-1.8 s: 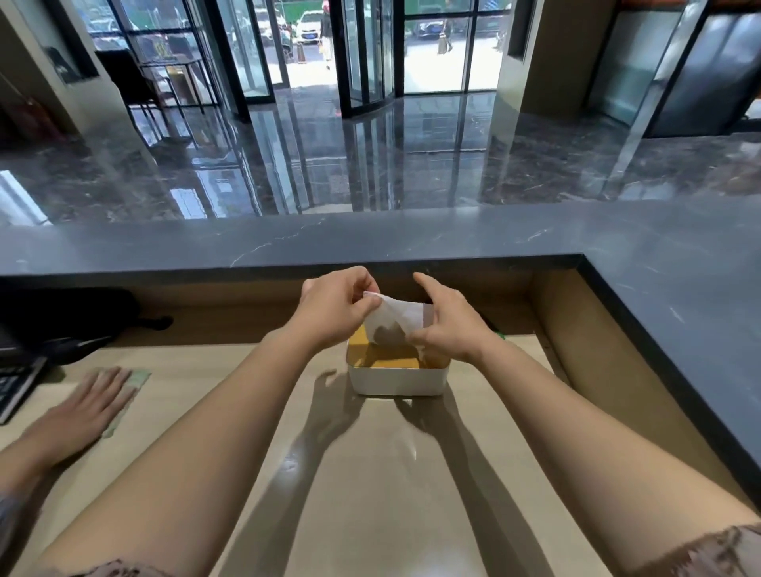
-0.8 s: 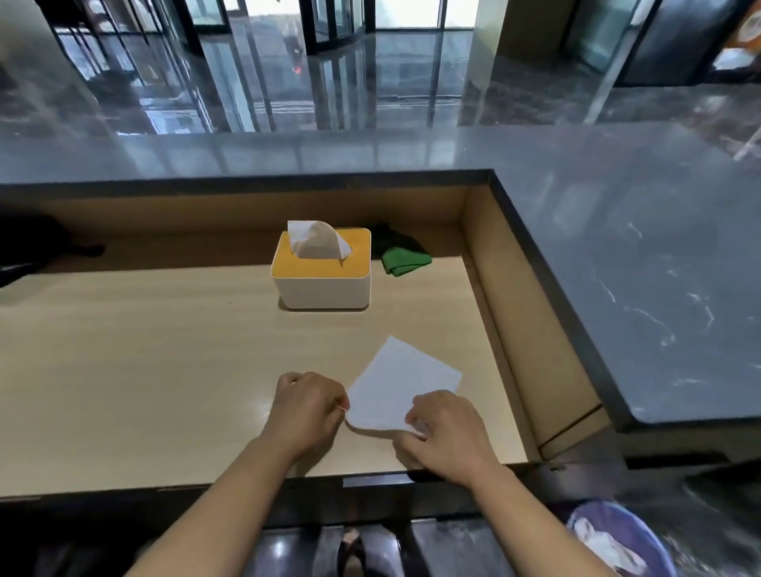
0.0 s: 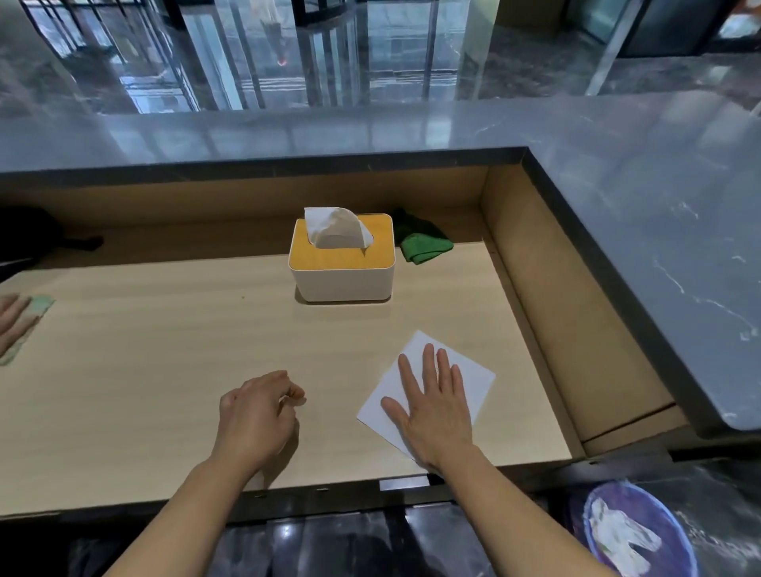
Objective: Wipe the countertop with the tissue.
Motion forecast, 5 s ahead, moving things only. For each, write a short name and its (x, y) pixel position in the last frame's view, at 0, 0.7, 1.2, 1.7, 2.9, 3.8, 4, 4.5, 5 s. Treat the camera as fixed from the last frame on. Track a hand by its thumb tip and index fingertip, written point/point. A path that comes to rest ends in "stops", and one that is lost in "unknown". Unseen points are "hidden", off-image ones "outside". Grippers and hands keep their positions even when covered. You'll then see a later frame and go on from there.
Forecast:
white tissue: (426, 394) (316, 408) (455, 396) (232, 391) (328, 421) (436, 412) (520, 411) (433, 317) (417, 355)
left hand: (284, 399)/(302, 392) (197, 425)/(203, 396) (186, 426)/(204, 388) (152, 450)/(172, 402) (192, 428)/(208, 408) (296, 411)/(296, 364) (299, 410)/(303, 358) (300, 404)/(287, 348) (299, 406)/(289, 351)
right hand: (389, 395)/(409, 350) (282, 411)/(299, 365) (424, 383)/(462, 362) (198, 396)/(207, 356) (297, 434)/(320, 398) (408, 404)/(438, 371) (496, 393)/(533, 382) (398, 313)/(423, 300) (393, 363)/(411, 331)

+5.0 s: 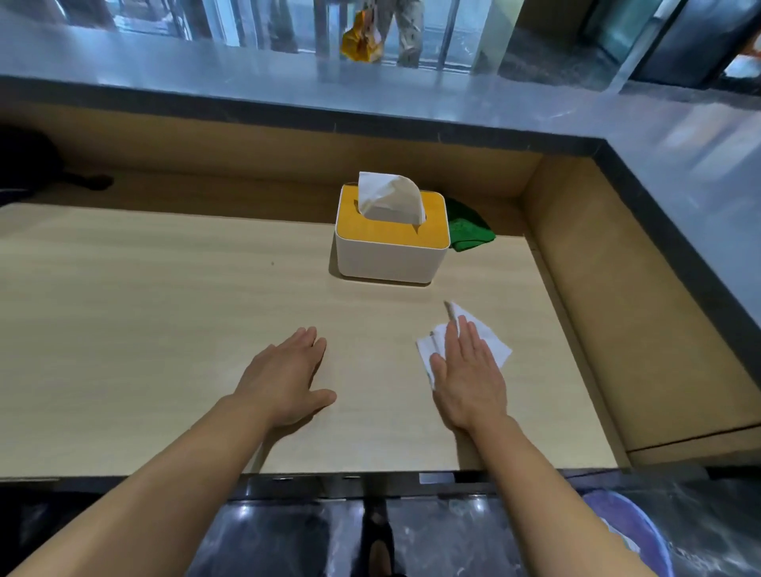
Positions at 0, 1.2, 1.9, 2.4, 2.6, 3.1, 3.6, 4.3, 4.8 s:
white tissue: (464, 345) (322, 364) (321, 323) (242, 357) (248, 305) (221, 304) (207, 385) (124, 344) (101, 376)
left hand: (338, 387)/(326, 327) (196, 392)/(189, 345) (185, 381)/(176, 341) (123, 423)/(111, 382) (117, 429)/(112, 391) (126, 414)/(119, 372) (99, 410)/(102, 377) (43, 444)/(31, 413) (20, 474)/(0, 449)
right hand: (441, 351)/(455, 319) (301, 382)/(293, 339) (291, 350)/(296, 308) (231, 401)/(213, 361) (208, 333)/(217, 295) (198, 333)/(188, 301) (195, 436)/(168, 415) (112, 383)/(74, 358) (86, 438)/(40, 419)

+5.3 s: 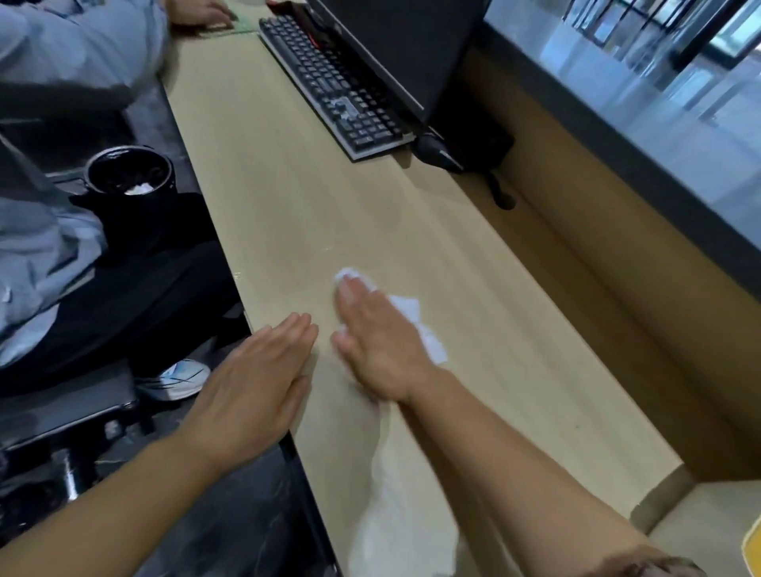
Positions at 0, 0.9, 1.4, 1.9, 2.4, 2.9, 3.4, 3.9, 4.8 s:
white tissue: (395, 316) (575, 300) (564, 353) (618, 404) (660, 420) (634, 480) outside outside outside
white tissue box with yellow lid: (719, 533) (719, 533) (719, 533) (719, 533) (719, 533) (719, 533) (719, 533) outside (558, 371)
left hand: (305, 375)/(310, 330) (457, 368)/(450, 335) (476, 366)/(482, 339) (504, 375)/(521, 346) (535, 387)/(560, 359) (536, 394)/(553, 363) (541, 433)/(531, 413) outside (584, 340)/(544, 339)
right hand: (339, 325)/(343, 280) (552, 293)/(557, 293) (539, 351)/(548, 322) (591, 389)/(602, 384) (637, 399)/(631, 414) (586, 448)/(621, 425) outside/(557, 563) outside outside

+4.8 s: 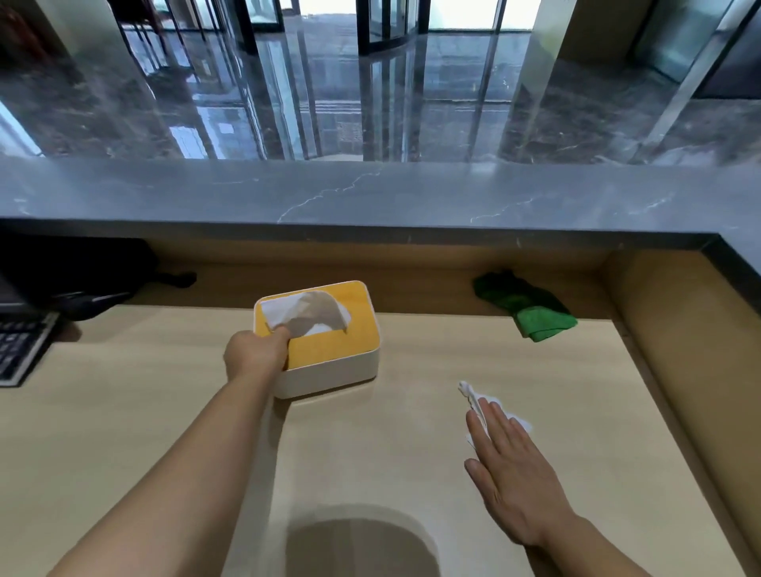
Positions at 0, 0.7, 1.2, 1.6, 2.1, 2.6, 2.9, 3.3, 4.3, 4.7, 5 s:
white tissue: (495, 414) (493, 416) (532, 396) (435, 373) (407, 329) (397, 337) (401, 327) (433, 289) (495, 352) (622, 375) (617, 358)
white tissue box with yellow lid: (319, 340) (293, 342) stops
dark green cloth: (527, 305) (527, 305) (527, 305) (527, 305) (527, 305) (527, 305) (527, 305) (527, 305) (527, 305) (527, 305) (547, 301)
left hand: (283, 329)/(271, 349) (313, 325)/(285, 277) (409, 425)/(384, 378) (412, 428)/(382, 368) (407, 426)/(381, 366) (404, 426)/(378, 359) (407, 429)/(377, 358) (405, 428)/(378, 359) (411, 432)/(395, 411) (505, 339)/(479, 332) (532, 280)/(487, 298)
right hand: (472, 453)/(474, 413) (474, 455)/(467, 403) (507, 415)/(512, 376) (425, 399)/(410, 362) (384, 325)/(376, 308) (396, 340)/(396, 335) (399, 352)/(384, 322) (411, 310)/(415, 297) (484, 384)/(480, 349) (608, 405)/(608, 381) (609, 384)/(613, 361)

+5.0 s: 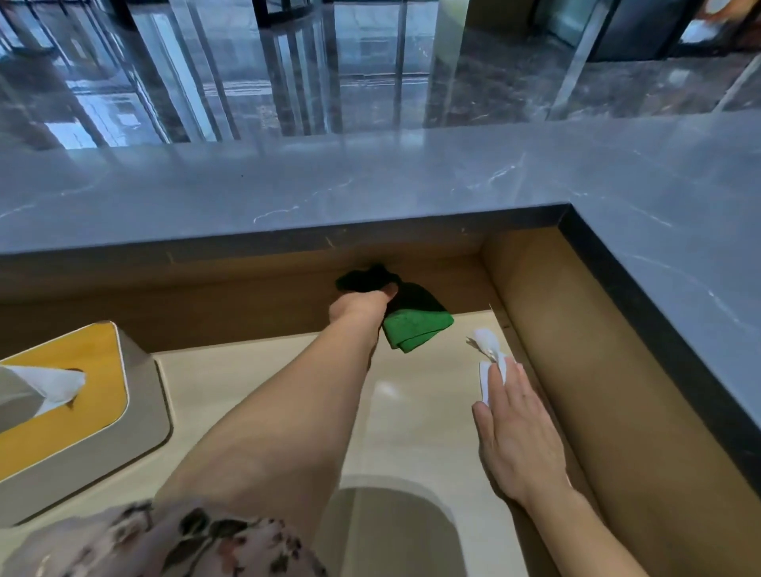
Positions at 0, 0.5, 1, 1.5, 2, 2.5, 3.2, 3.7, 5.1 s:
white tissue: (492, 362) (477, 349) (404, 306) (316, 289) (449, 271) (290, 286) (492, 339) (502, 363) (410, 532)
dark green cloth: (404, 307) (263, 330) (235, 332) (232, 353) (228, 352) (224, 353) (237, 350) (326, 295) (313, 312)
left hand: (393, 280)/(352, 305) (250, 302)/(223, 318) (212, 312)/(182, 294) (232, 345)/(210, 326) (228, 348)/(202, 335) (228, 350)/(199, 334) (234, 340)/(208, 328) (340, 302)/(307, 286) (299, 498)/(299, 446)
right hand: (481, 399)/(493, 362) (457, 392)/(472, 349) (402, 328)/(405, 325) (299, 325)/(314, 326) (442, 294)/(453, 275) (296, 315)/(296, 291) (474, 361)/(484, 340) (482, 399)/(504, 363) outside/(419, 521)

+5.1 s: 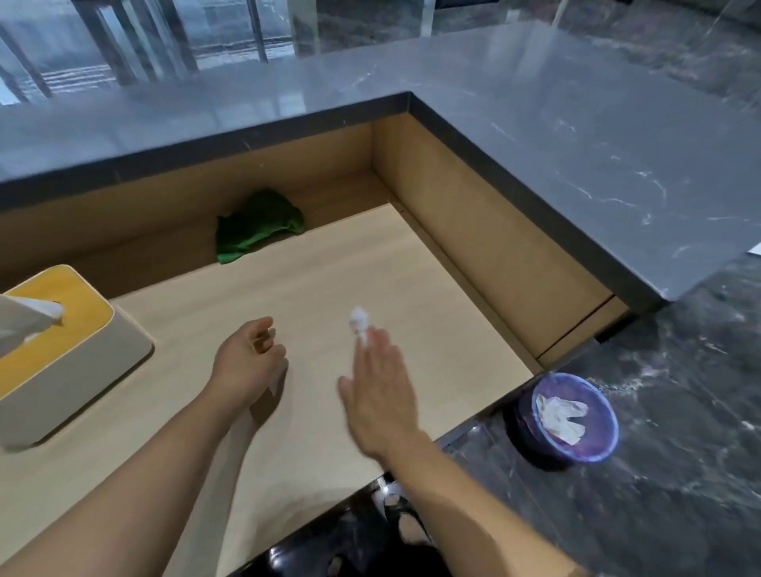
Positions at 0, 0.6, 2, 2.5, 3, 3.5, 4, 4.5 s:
white tissue: (363, 333) (440, 298) (189, 121) (102, 131) (17, 142) (29, 141) (51, 150) (50, 154)
left hand: (281, 345)/(269, 319) (262, 363)/(255, 336) (100, 132)/(107, 137) (72, 114)/(90, 113) outside outside outside outside
right hand: (345, 367)/(368, 330) (441, 327)/(448, 299) (155, 42)/(151, 36) (126, 70)/(126, 84) (87, 107)/(90, 72) (75, 93)/(66, 56) (76, 87)/(67, 53) (85, 117)/(96, 133)

